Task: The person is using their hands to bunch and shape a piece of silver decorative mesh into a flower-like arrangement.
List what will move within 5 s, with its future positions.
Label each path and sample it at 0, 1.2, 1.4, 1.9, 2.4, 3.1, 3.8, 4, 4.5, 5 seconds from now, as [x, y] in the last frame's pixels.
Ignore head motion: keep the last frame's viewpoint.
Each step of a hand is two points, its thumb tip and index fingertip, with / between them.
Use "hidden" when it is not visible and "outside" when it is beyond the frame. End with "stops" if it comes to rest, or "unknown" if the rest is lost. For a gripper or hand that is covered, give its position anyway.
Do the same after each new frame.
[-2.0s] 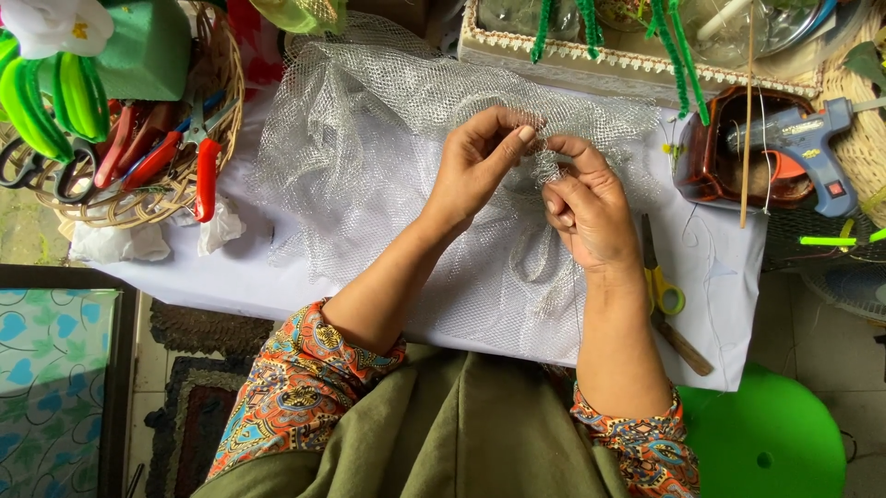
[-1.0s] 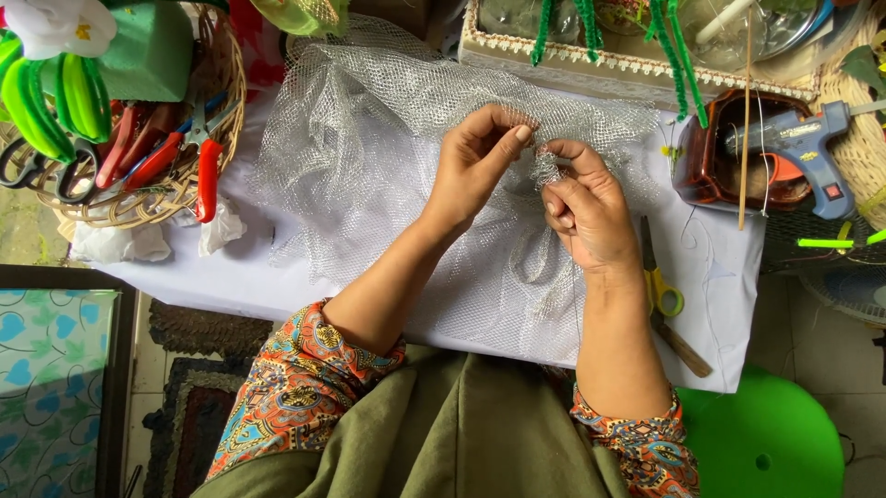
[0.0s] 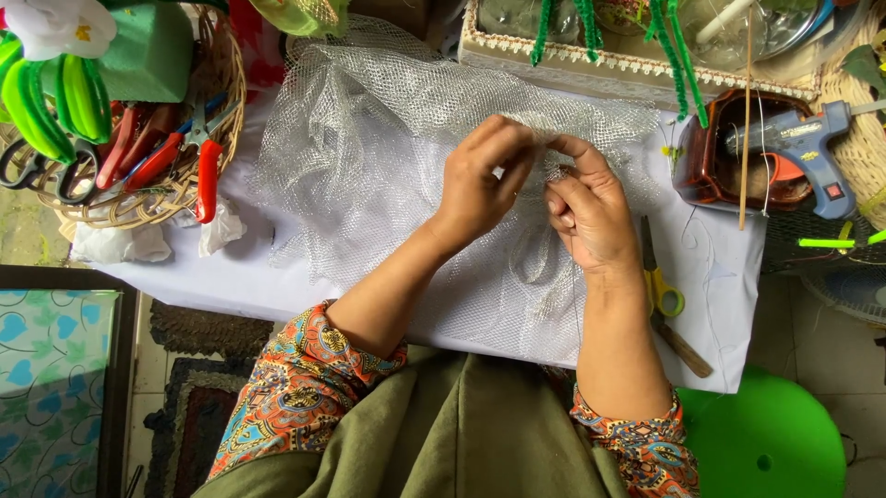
left hand: [533, 145]/[533, 148] [523, 124]/[523, 130] [525, 125]/[522, 131] [525, 126]/[523, 131] [542, 140]/[530, 150] [524, 126]/[523, 133] [527, 128]/[526, 137] [525, 129]/[525, 136] [527, 131]/[524, 119] [522, 127]/[523, 131]
right hand: [551, 180]/[549, 138] [545, 189]/[535, 148] [544, 194]/[534, 156] [547, 186]/[539, 152] [549, 181]/[545, 147] [545, 189]/[537, 144] [547, 186]/[541, 147] [546, 184]/[540, 145] [547, 182]/[543, 139] [546, 184]/[543, 138]

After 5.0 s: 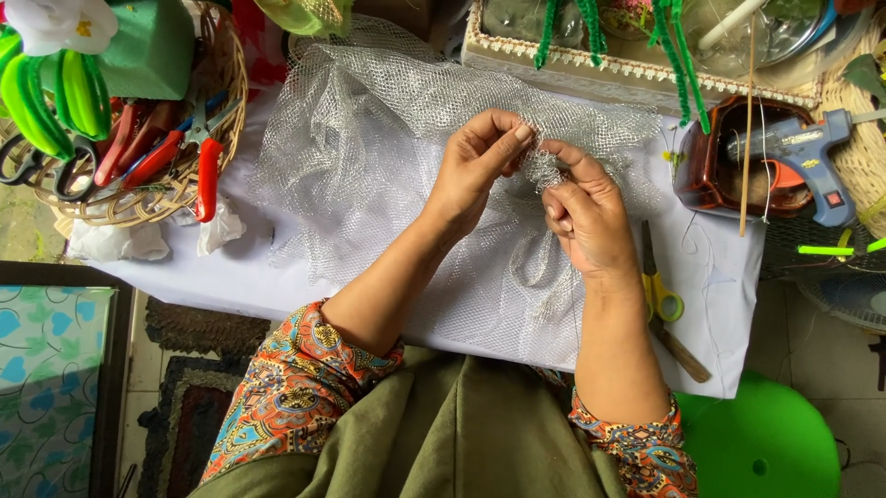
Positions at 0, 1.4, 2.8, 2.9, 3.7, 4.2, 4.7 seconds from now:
left hand: [526, 130]/[526, 134] [548, 145]/[542, 151] [536, 131]/[537, 132] [538, 133]/[537, 133] [545, 140]/[542, 144] [539, 139]/[536, 147] [541, 142]/[535, 147]

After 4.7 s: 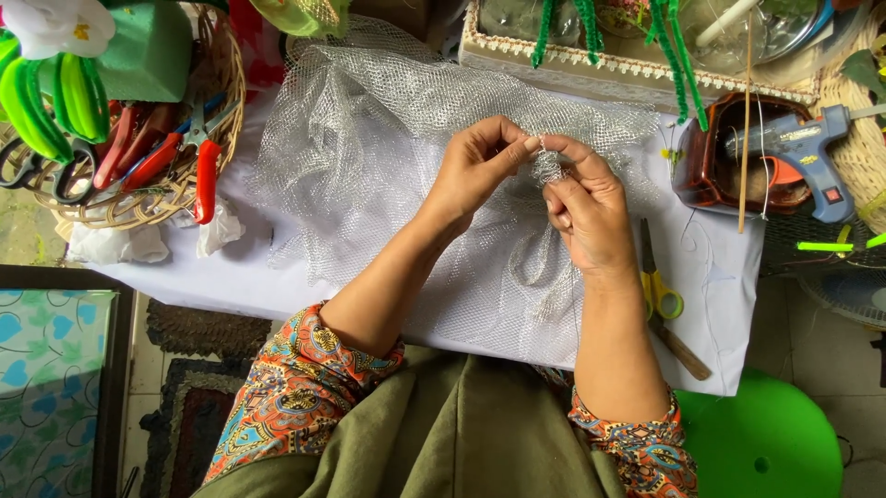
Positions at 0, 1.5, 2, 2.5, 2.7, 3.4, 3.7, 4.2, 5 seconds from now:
small bunched silver mesh piece: [545, 165] [549, 166] [550, 164] [548, 166] [542, 170] [534, 172] [531, 172] [527, 175] [548, 171]
left hand: [539, 142]/[533, 147] [536, 140]/[537, 131] [535, 140]/[538, 137] [537, 133]/[542, 119] [537, 130]/[533, 121] [518, 121]/[516, 139] [523, 123]/[518, 141] [518, 118]/[513, 136] [546, 150]/[530, 155]
right hand: [550, 180]/[547, 136] [551, 182]/[547, 142] [549, 181]/[546, 138] [550, 178]/[552, 144] [544, 180]/[541, 148] [543, 186]/[534, 153] [543, 190]/[536, 155] [541, 193]/[531, 156] [548, 187]/[545, 150]

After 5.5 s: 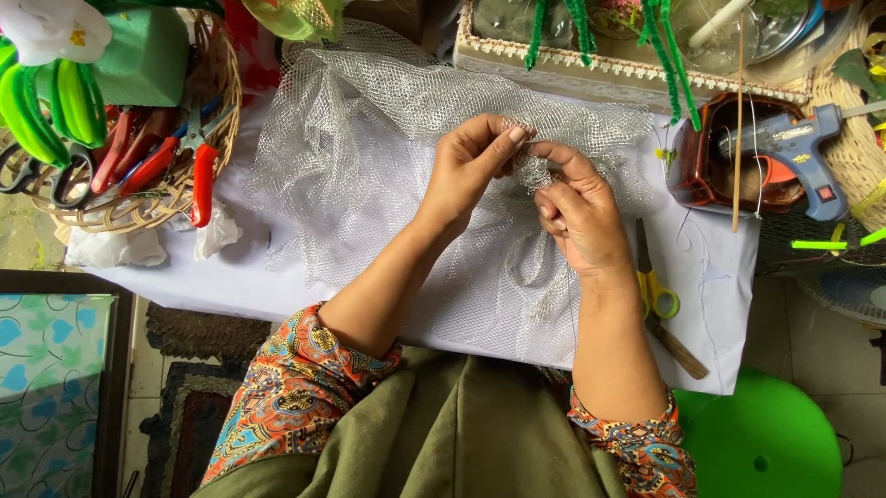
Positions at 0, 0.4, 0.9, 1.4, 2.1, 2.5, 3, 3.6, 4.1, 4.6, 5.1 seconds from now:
left hand: [525, 132]/[522, 142] [520, 130]/[518, 147] [527, 134]/[524, 141] [522, 131]/[517, 148] [532, 141]/[523, 143] [534, 142]/[526, 148] [534, 136]/[525, 158] [535, 143]/[519, 164] [534, 149]/[520, 153] [526, 147]/[518, 158] [526, 152]/[518, 158]
right hand: [540, 187]/[534, 143] [540, 192]/[530, 150] [542, 188]/[535, 151] [540, 184]/[536, 153] [542, 181]/[539, 153] [542, 182]/[543, 158] [545, 183]/[543, 161] stops

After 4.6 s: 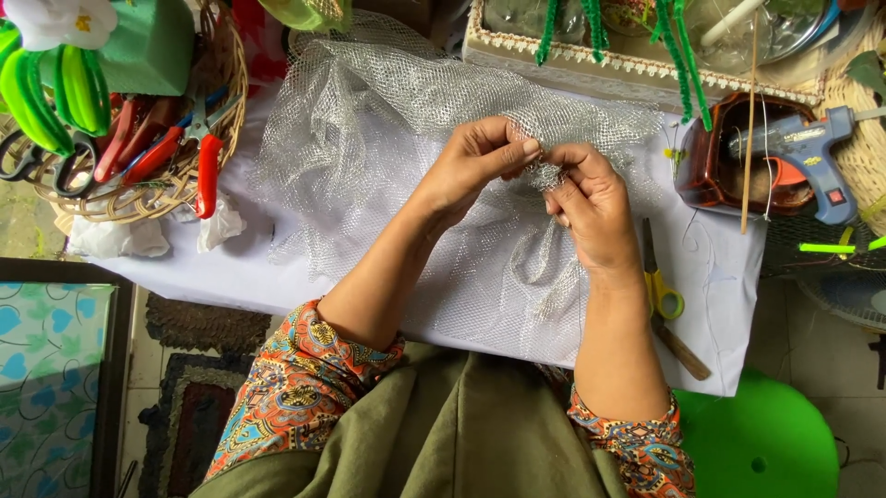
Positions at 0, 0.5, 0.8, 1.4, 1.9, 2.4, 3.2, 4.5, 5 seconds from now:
left hand: [536, 143]/[528, 155] [537, 149]/[528, 154] [536, 154]/[526, 156] [549, 156]/[529, 156] [527, 126]/[524, 132] [535, 126]/[530, 124] [528, 122]/[521, 127] [538, 136]/[539, 134] [532, 129]/[531, 129]
right hand: [551, 181]/[551, 165] [551, 181]/[550, 164] [548, 182]/[547, 167] [548, 176]/[546, 135] [547, 184]/[541, 136] [546, 189]/[538, 140] [549, 190]/[538, 143] [552, 183]/[549, 141] [551, 191]/[541, 150]

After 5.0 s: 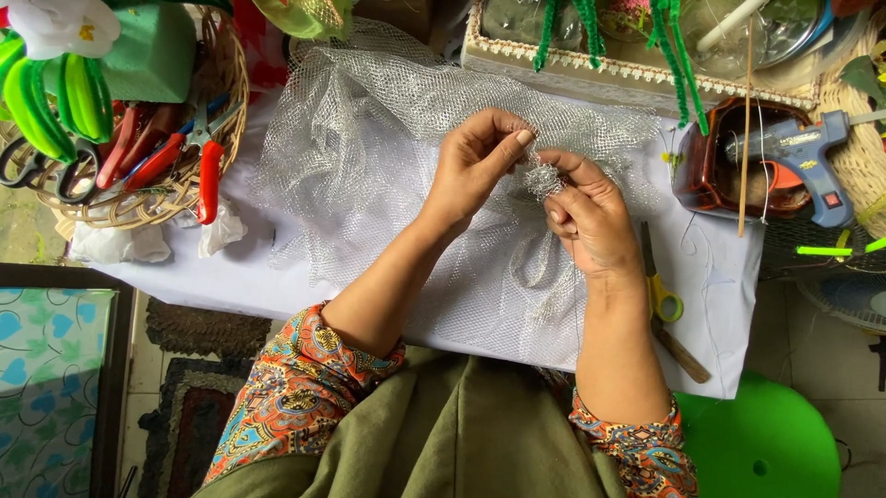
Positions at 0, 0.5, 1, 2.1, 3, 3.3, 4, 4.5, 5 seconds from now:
small bunched silver mesh piece: [541, 178] [541, 180] [551, 173] [552, 172] [546, 172] [550, 169] [549, 172] [540, 163] [557, 161]
left hand: [531, 135]/[530, 135] [532, 129]/[534, 129] [542, 144]/[539, 141] [540, 146]/[538, 139] [536, 135]/[538, 134] [541, 138]/[538, 141] [548, 152]/[547, 151] [533, 137]/[528, 142] [554, 147]/[553, 144]
right hand: [551, 196]/[541, 155] [550, 200]/[539, 157] [550, 189]/[542, 148] [553, 188]/[546, 148] [553, 188]/[547, 144] [555, 190]/[550, 147] [551, 188]/[555, 154] [542, 176]/[550, 166] [555, 168]/[556, 164]

